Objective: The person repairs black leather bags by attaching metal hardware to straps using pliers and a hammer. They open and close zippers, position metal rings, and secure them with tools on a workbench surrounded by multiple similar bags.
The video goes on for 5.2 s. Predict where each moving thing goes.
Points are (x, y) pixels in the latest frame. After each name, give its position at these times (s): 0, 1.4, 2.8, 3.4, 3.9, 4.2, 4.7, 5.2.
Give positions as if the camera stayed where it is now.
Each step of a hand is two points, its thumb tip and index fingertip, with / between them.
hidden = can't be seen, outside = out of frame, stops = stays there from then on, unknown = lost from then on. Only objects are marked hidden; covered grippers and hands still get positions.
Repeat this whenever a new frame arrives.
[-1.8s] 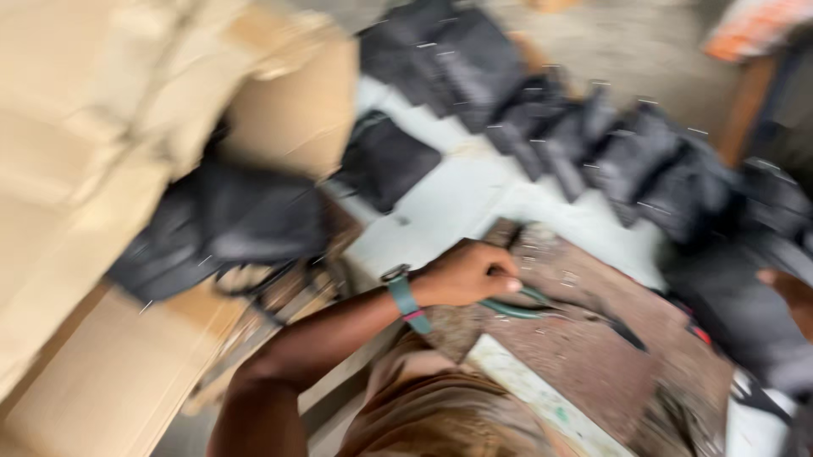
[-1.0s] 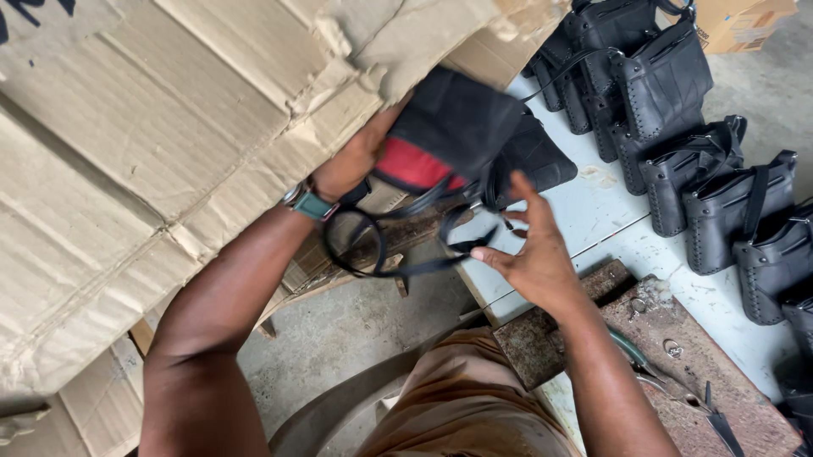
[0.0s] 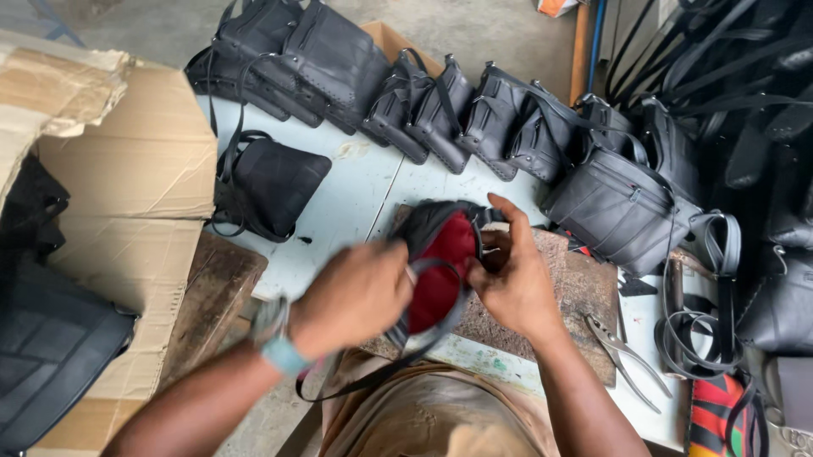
black leather bag with red lining: (432, 267) (421, 343) (410, 338) (379, 343) outside (563, 200) stops
left hand: (403, 274)/(389, 277) (418, 301)/(427, 295) (412, 245)/(406, 260) (453, 226)/(453, 233) (342, 133)/(357, 148) (422, 216)/(426, 221) (400, 285)/(393, 282) (27, 284)/outside
right hand: (468, 266)/(497, 200) (455, 301)/(443, 293) (446, 295)/(460, 297) (482, 283)/(457, 267) outside (598, 206)/(638, 201) (472, 177)/(482, 114) (279, 289)/(244, 223)

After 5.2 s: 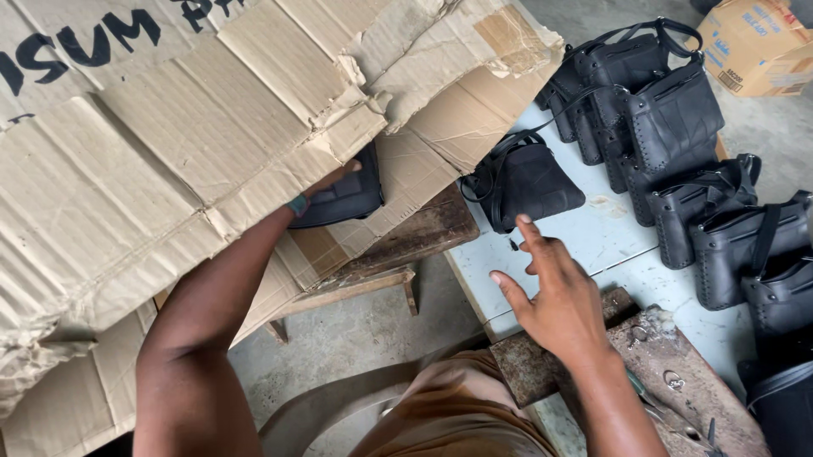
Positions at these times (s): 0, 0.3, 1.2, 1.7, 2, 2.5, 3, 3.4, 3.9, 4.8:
black leather bag with red lining: (340, 193) (363, 188) hidden outside outside hidden outside outside outside outside
left hand: (352, 145)/(343, 130) (368, 181)/(350, 156) (702, 378)/(716, 342) (655, 432)/(669, 372) outside/(676, 413) (573, 404)/(632, 357) (617, 359)/(636, 344) (614, 329)/(627, 308) outside/(734, 401) (601, 385)/(596, 391)
right hand: (497, 279)/(522, 214) (498, 289)/(522, 237) outside outside outside/(581, 434) outside outside/(638, 454) outside outside (633, 443)/(695, 449)

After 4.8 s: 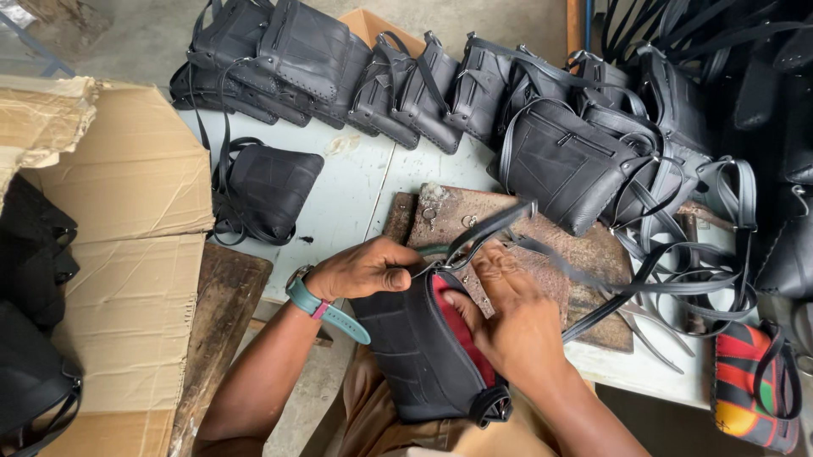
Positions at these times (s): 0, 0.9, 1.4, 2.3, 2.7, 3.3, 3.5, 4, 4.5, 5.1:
black leather bag with red lining: (426, 345) (431, 338) (433, 331) (445, 337) (444, 291) (459, 281) (479, 264) (532, 105) (506, 139) (482, 158)
small black leather pull tab: (534, 244) (534, 244) (534, 244) (534, 244) (534, 244) (534, 244) (534, 244) (534, 244) (534, 244) (601, 337)
left hand: (404, 282)/(425, 280) (438, 264)/(443, 258) (445, 256)/(427, 255) (454, 240)/(458, 254) (429, 198)/(439, 210) (435, 177)/(444, 191) (463, 156)/(470, 177) (480, 144)/(519, 102) (456, 130)/(447, 105) (431, 208)/(424, 176)
right hand: (452, 296)/(479, 260) (456, 249)/(458, 249) (458, 254)/(459, 247) (474, 254)/(485, 255) (486, 278)/(505, 266) (597, 381)/(555, 253) (494, 297)/(564, 243) (613, 187)/(640, 92) (780, 30)/outside (595, 365)/(602, 319)

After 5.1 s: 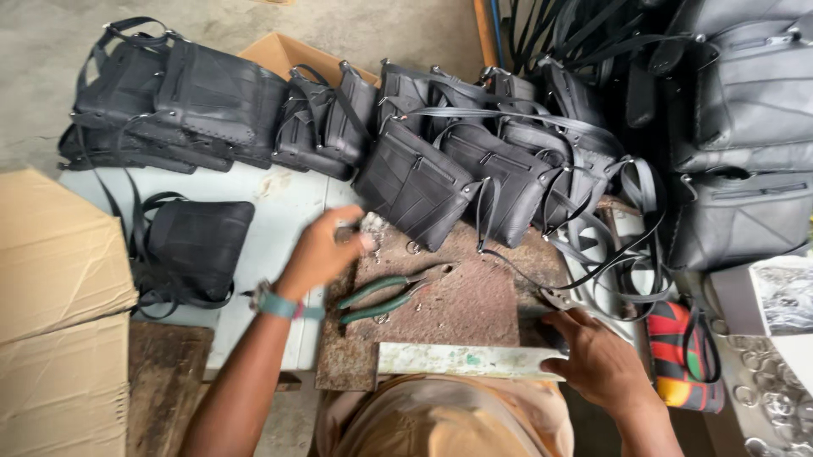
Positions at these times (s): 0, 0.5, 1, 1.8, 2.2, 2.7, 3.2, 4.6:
green-handled pliers: (391, 291) (410, 271) (407, 270) (413, 272) (407, 270) (299, 240) (293, 253) (300, 269)
silver metal pliers: (568, 306) (568, 306) (568, 306) (566, 315) (566, 308) (569, 315) (556, 311) (508, 309)
small black leather pull tab: (549, 335) (525, 328) (471, 321) stops
left hand: (370, 241)/(358, 208) (384, 296)/(388, 264) (390, 291)/(390, 263) (403, 310)/(396, 273) (376, 288)/(378, 268) (289, 276)/(284, 257) (307, 289)/(304, 275) (460, 280)/(462, 281)
right hand: (548, 362)/(547, 317) (540, 328)/(526, 314) (467, 307)/(458, 308) (568, 337)/(564, 296) (572, 319)/(580, 296) (574, 310)/(574, 297) (564, 319)/(559, 295) (503, 326)/(505, 322)

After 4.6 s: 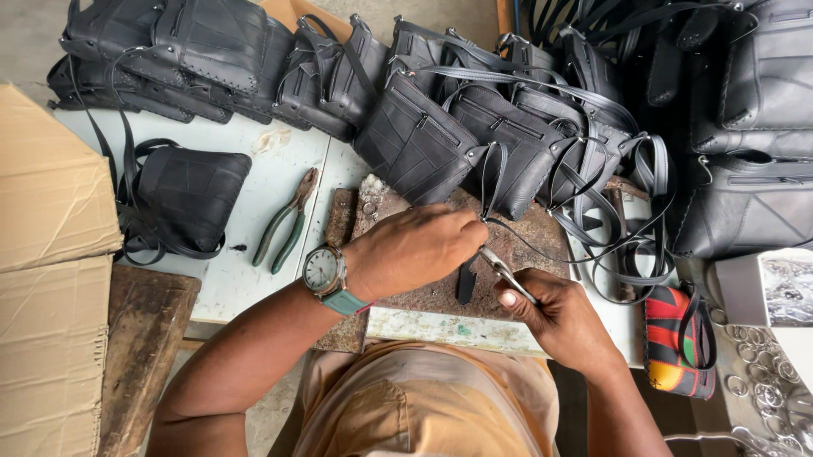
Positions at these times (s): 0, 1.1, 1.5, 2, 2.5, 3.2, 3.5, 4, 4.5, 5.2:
green-handled pliers: (288, 218) (288, 218) (288, 218) (288, 218) (288, 218) (295, 208) (292, 204) (482, 268) (479, 265) (470, 264)
silver metal pliers: (507, 275) (515, 280) (515, 285) (510, 283) (508, 289) (540, 280) (555, 280) (561, 264) (547, 263) (541, 264)
small metal ring: hidden (501, 250) (500, 254) (493, 254) (488, 261) (526, 251) (545, 251) (551, 235) (534, 231) (525, 234)
left hand: (459, 244)/(462, 244) (492, 253)/(496, 240) (490, 255)/(492, 246) (482, 254)/(481, 249) (480, 256)/(477, 256) (302, 241)/(288, 204) (297, 245)/(289, 237) (457, 315)/(478, 290) (455, 305)/(472, 280) (439, 295)/(453, 281)
right hand: (500, 296)/(502, 294) (502, 299)/(498, 306) (501, 301)/(509, 311) (499, 301)/(499, 293) (502, 307)/(513, 305) (512, 303)/(526, 293) (528, 296)/(540, 305) (540, 278)/(542, 291) (526, 276)/(534, 286) (525, 278)/(534, 296)

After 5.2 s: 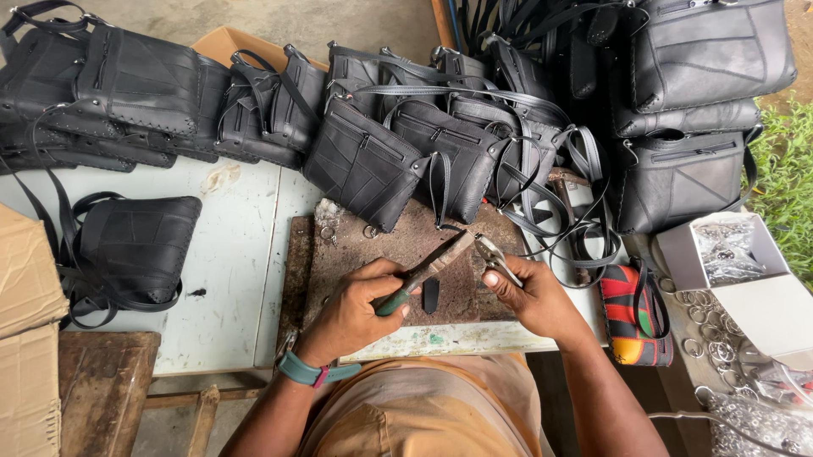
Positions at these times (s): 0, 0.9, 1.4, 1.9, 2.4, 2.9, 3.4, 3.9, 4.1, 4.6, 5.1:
green-handled pliers: (423, 273) (441, 267) (433, 265) (426, 260) (430, 250) (441, 252) (369, 277) (317, 298) (317, 298) (317, 298) hidden
silver metal pliers: (497, 261) (505, 244) (497, 252) (507, 251) (515, 243) (508, 249) (510, 268) (495, 270) (471, 277) (462, 275) (456, 282)
small black leather pull tab: (431, 294) (431, 294) (431, 294) (431, 294) (431, 294) (431, 294) (431, 294) (416, 258) (424, 260) (409, 253) hidden
small metal ring: (478, 235) (492, 214) (485, 222) (487, 222) (497, 212) (499, 214) (501, 236) (482, 239) (455, 245) (444, 243) (440, 248)
left hand: (404, 307)/(415, 291) (431, 303)/(440, 283) (424, 303)/(434, 277) (401, 285)/(403, 275) (401, 269)/(403, 257) (437, 291)/(437, 273) (374, 309)/(368, 276) (430, 264)/(431, 259) (429, 244)/(433, 230) (433, 246)/(432, 237) (424, 248)/(430, 243)
right hand: (485, 277)/(498, 292) (488, 255)/(491, 271) (480, 259)/(489, 271) (494, 260)/(511, 264) (495, 253)/(514, 269) (492, 260)/(494, 277) (498, 284)/(500, 301) (488, 287)/(489, 305) (467, 299)/(470, 317) (459, 298)/(462, 316) (460, 304)/(462, 327)

